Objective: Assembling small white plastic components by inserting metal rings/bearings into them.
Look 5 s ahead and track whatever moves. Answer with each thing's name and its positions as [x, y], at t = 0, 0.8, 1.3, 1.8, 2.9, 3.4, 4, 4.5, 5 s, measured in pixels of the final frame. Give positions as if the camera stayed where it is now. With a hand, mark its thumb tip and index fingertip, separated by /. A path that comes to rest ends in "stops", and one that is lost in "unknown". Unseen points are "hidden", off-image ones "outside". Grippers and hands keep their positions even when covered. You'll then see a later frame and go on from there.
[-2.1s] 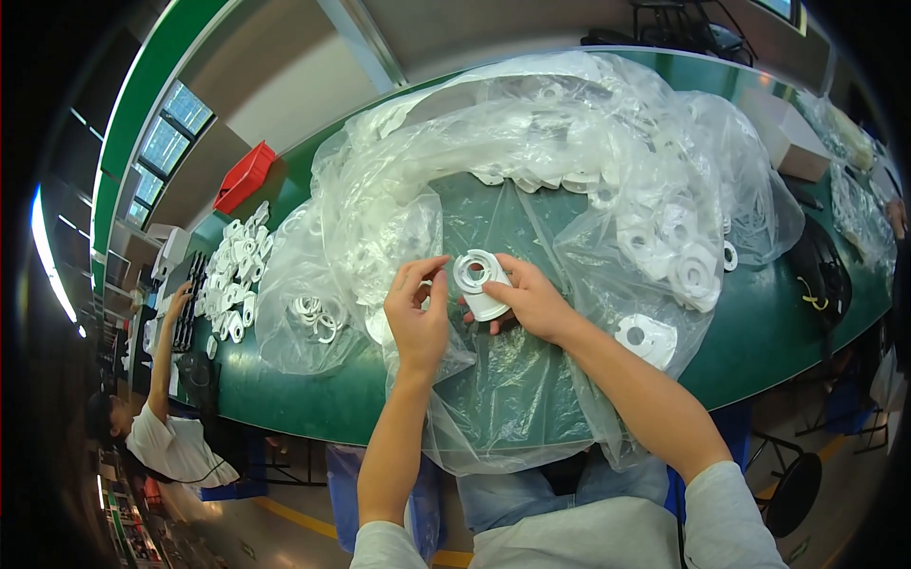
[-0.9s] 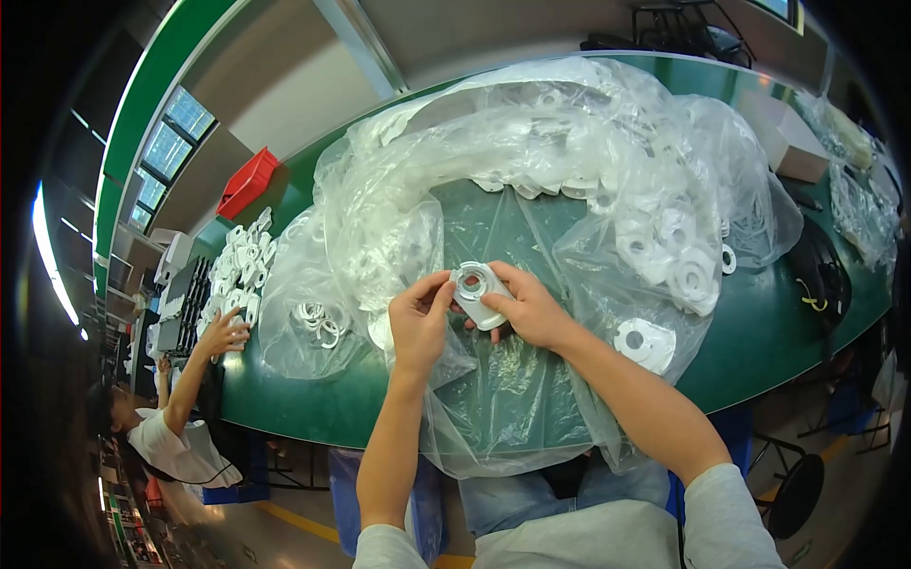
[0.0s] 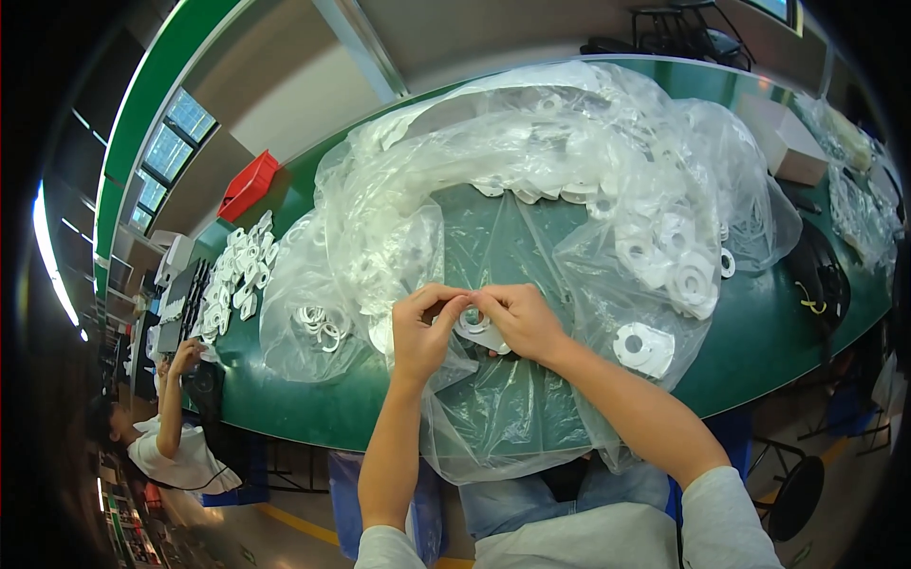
white plastic housing: [481, 324] [484, 298] [316, 361] hidden hidden hidden hidden hidden hidden
white plastic housing: [643, 349] [643, 349] [643, 349] [643, 349] [614, 338] [479, 295] [509, 302] [501, 315] [515, 292]
white round insert: [726, 262] [726, 262] [726, 262] [726, 262] [730, 256] [518, 277] [493, 306] [489, 313] [496, 281]
thin white ring: [473, 316] [473, 288] hidden hidden hidden hidden hidden hidden hidden
left hand: [463, 301]/[466, 295] [470, 310]/[466, 268] [298, 374]/[293, 358] [284, 328]/[270, 316] [575, 357]/[598, 308] [454, 288]/[475, 301] [500, 317]/[500, 296] [474, 307]/[478, 295] [492, 332]/[506, 306]
right hand: [475, 296]/[475, 310] [490, 305]/[477, 287] [493, 289]/[481, 298] [476, 314]/[472, 317] [729, 263]/[736, 255] [527, 274]/[534, 265] [505, 305]/[498, 271] [507, 289]/[500, 289] [514, 280]/[512, 265]

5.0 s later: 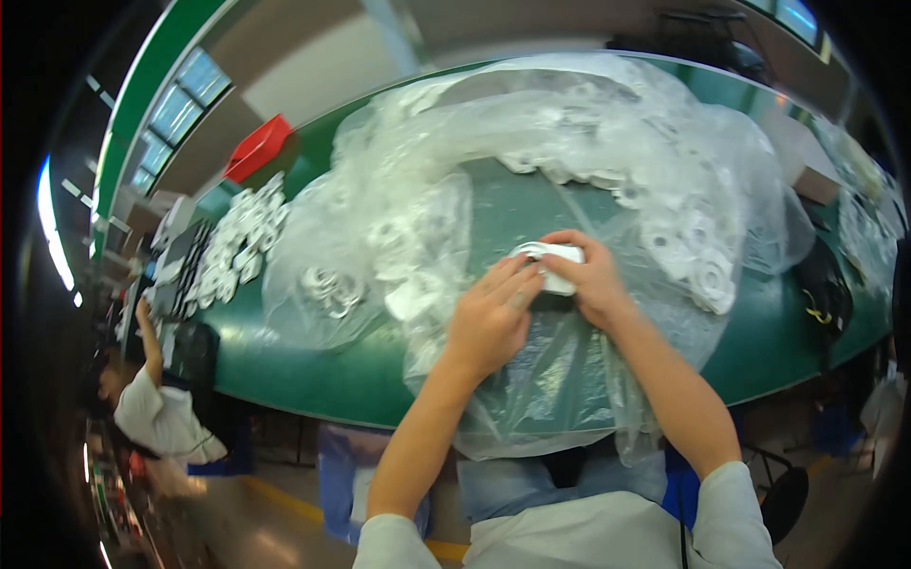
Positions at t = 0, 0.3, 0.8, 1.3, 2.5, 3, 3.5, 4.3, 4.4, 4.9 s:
white plastic housing: [551, 266] [546, 264] [536, 266] [537, 266] [542, 266] [544, 266] [550, 266] [539, 295] [542, 288] [549, 279]
white round insert: [530, 255] [532, 259] [521, 262] [520, 263] [534, 255] [535, 255] [540, 254] [527, 283] [529, 277] [539, 275]
thin white ring: hidden hidden [292, 283] [519, 261] [531, 251] [533, 252] [538, 252] [523, 281] [525, 276] [536, 273]
left hand: [520, 306]/[540, 280] [373, 305]/[373, 290] [288, 287]/[288, 284] [511, 245]/[511, 240] [515, 253]/[514, 237] [514, 251]/[514, 242] [518, 250]/[518, 237] [517, 260]/[515, 268] [516, 256]/[516, 264] [522, 266]/[530, 256]
right hand: [545, 256]/[543, 242] [546, 253]/[542, 239] [537, 248]/[528, 243] [546, 263]/[527, 242] [536, 275]/[533, 255] [530, 277]/[523, 258] [546, 247]/[531, 259] [534, 262]/[530, 284] [536, 258]/[525, 278] [546, 270]/[540, 271]

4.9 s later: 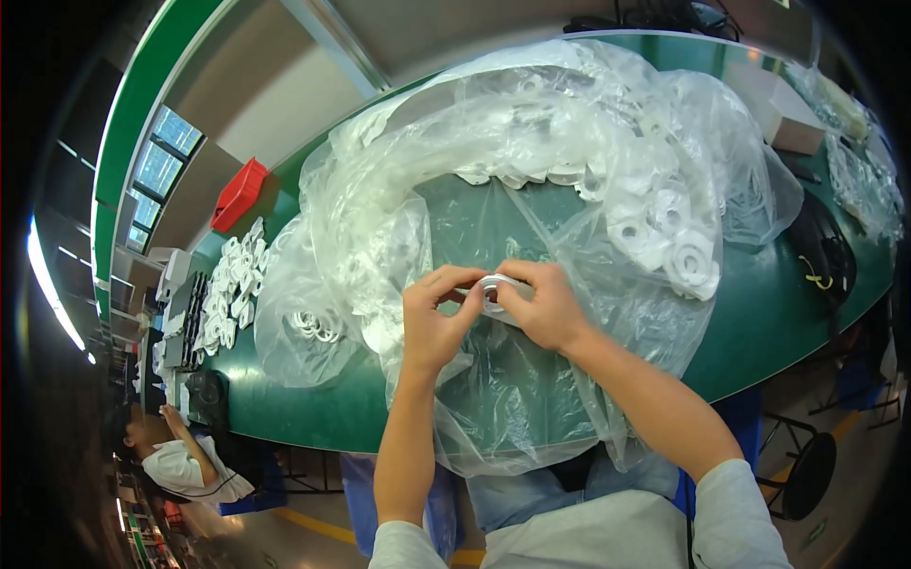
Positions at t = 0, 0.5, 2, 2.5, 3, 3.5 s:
white plastic housing: [498, 299] [497, 292] [244, 376] [240, 357] stops
large clear plastic bag of parts: [510, 132] [510, 132] [510, 132] [513, 136] [541, 100] [538, 106]
left hand: [477, 286]/[484, 274] [492, 292]/[485, 258] [249, 386]/[223, 372] [472, 182]/[460, 183] [602, 144]/[591, 142] [635, 200]/[645, 175]
right hand: [501, 286]/[498, 286] [501, 268]/[488, 278] [477, 298]/[467, 305] [707, 257]/[695, 259] [716, 268]/[714, 254] [687, 281]/[683, 249]

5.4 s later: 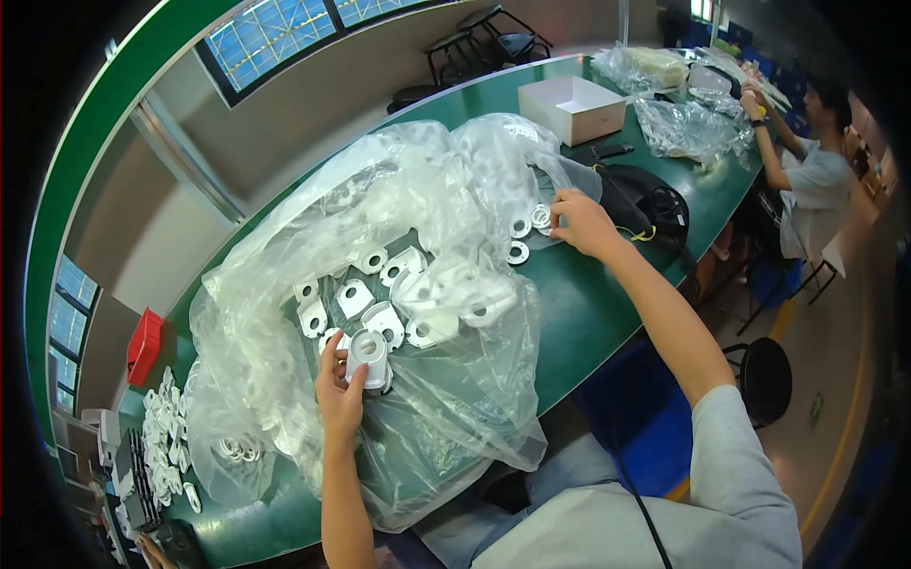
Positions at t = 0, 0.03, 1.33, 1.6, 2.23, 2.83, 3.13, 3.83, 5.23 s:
white plastic housing: [367, 358] [367, 358] [365, 358] [367, 357] [373, 361] [379, 362] [376, 367] [374, 372] [370, 379]
white round insert: [542, 218] [543, 217] [356, 343] [359, 342] [363, 349] [367, 354] [366, 359] [363, 364] [362, 370]
thin white ring: hidden hidden hidden hidden [248, 462] [214, 435] [359, 359] [362, 362] [360, 368]
left hand: [363, 369]/[338, 331] [363, 368]/[339, 331] [349, 355]/[348, 336] [349, 354]/[350, 339] [255, 459]/[249, 453] [224, 454]/[216, 443] [337, 379]/[338, 362] [352, 394]/[364, 376] [346, 379]/[346, 370]
right hand: [554, 234]/[557, 224] [556, 233]/[558, 223] [369, 355]/[365, 348] [365, 343]/[359, 332] [366, 347]/[354, 343] [373, 336]/[362, 349] [372, 334]/[360, 352] [371, 364]/[359, 351] [363, 380]/[358, 374]

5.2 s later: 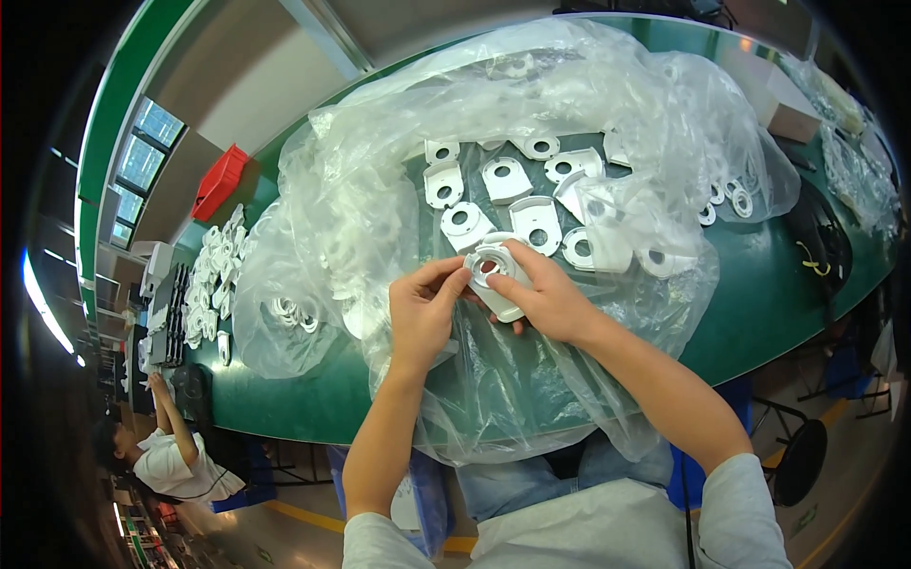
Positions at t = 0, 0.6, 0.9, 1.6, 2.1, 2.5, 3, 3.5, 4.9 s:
white plastic housing: [497, 280] [497, 280] [493, 291] [500, 291] [287, 394] hidden hidden hidden hidden
white plastic housing: [465, 225] [465, 225] [465, 225] [465, 225] [465, 225] [465, 225] [465, 208] [451, 243] [485, 272]
white round insert: hidden hidden hidden hidden hidden hidden [737, 199] [731, 189] [486, 252]
left hand: [465, 270]/[468, 258] [468, 276]/[468, 250] [469, 284]/[474, 266] [472, 276]/[479, 255] [257, 397]/[263, 393] [298, 340]/[286, 325] [480, 217]/[443, 197] [458, 250]/[451, 234] [499, 274]/[471, 223]
right hand: [490, 280]/[484, 269] [494, 270]/[489, 273] [489, 279]/[490, 287] [503, 247]/[482, 277] [507, 260]/[493, 294] [540, 299]/[532, 311] [736, 198]/[738, 197] [729, 182]/[733, 176] [498, 236]/[493, 225]

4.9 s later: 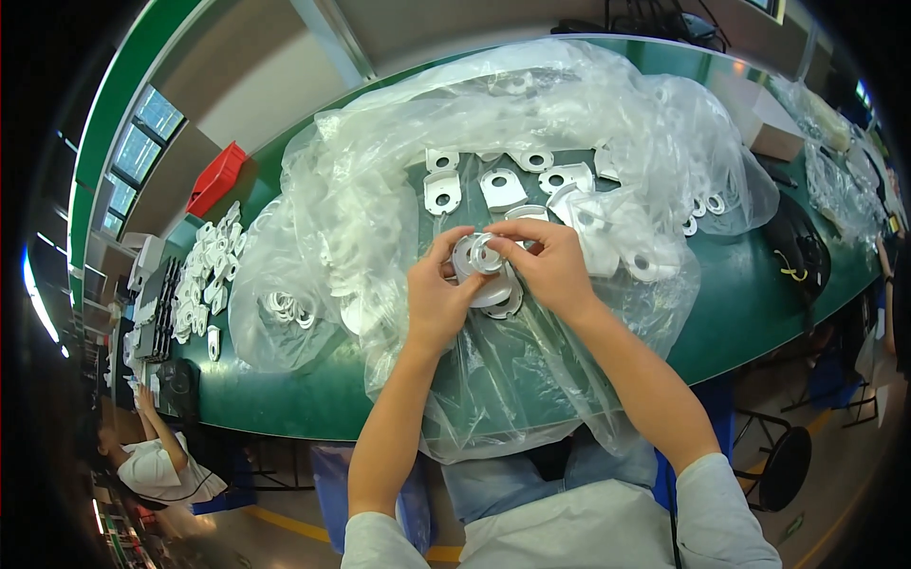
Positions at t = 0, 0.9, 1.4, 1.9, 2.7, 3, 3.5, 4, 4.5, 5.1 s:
white plastic housing: [483, 273] [496, 259] stops
thin white ring: hidden hidden [273, 315] [277, 314] [429, 235] [448, 231] [479, 241] stops
left hand: [495, 277]/[470, 228] [319, 309]/[319, 297] [262, 317]/[264, 312] [270, 321]/[272, 320] [412, 243]/[420, 237] [425, 240]/[428, 230] [456, 250]/[457, 244] [464, 252]/[466, 251] [462, 251]/[459, 237] [459, 252]/[458, 232]
right hand: [496, 240]/[491, 231] [499, 237]/[488, 251] [497, 244]/[487, 255] [489, 248]/[481, 259] [490, 238]/[478, 251] [506, 226]/[483, 244] [508, 225]/[480, 242] [491, 252]/[481, 240] [491, 256]/[478, 240] [487, 264]/[476, 243]

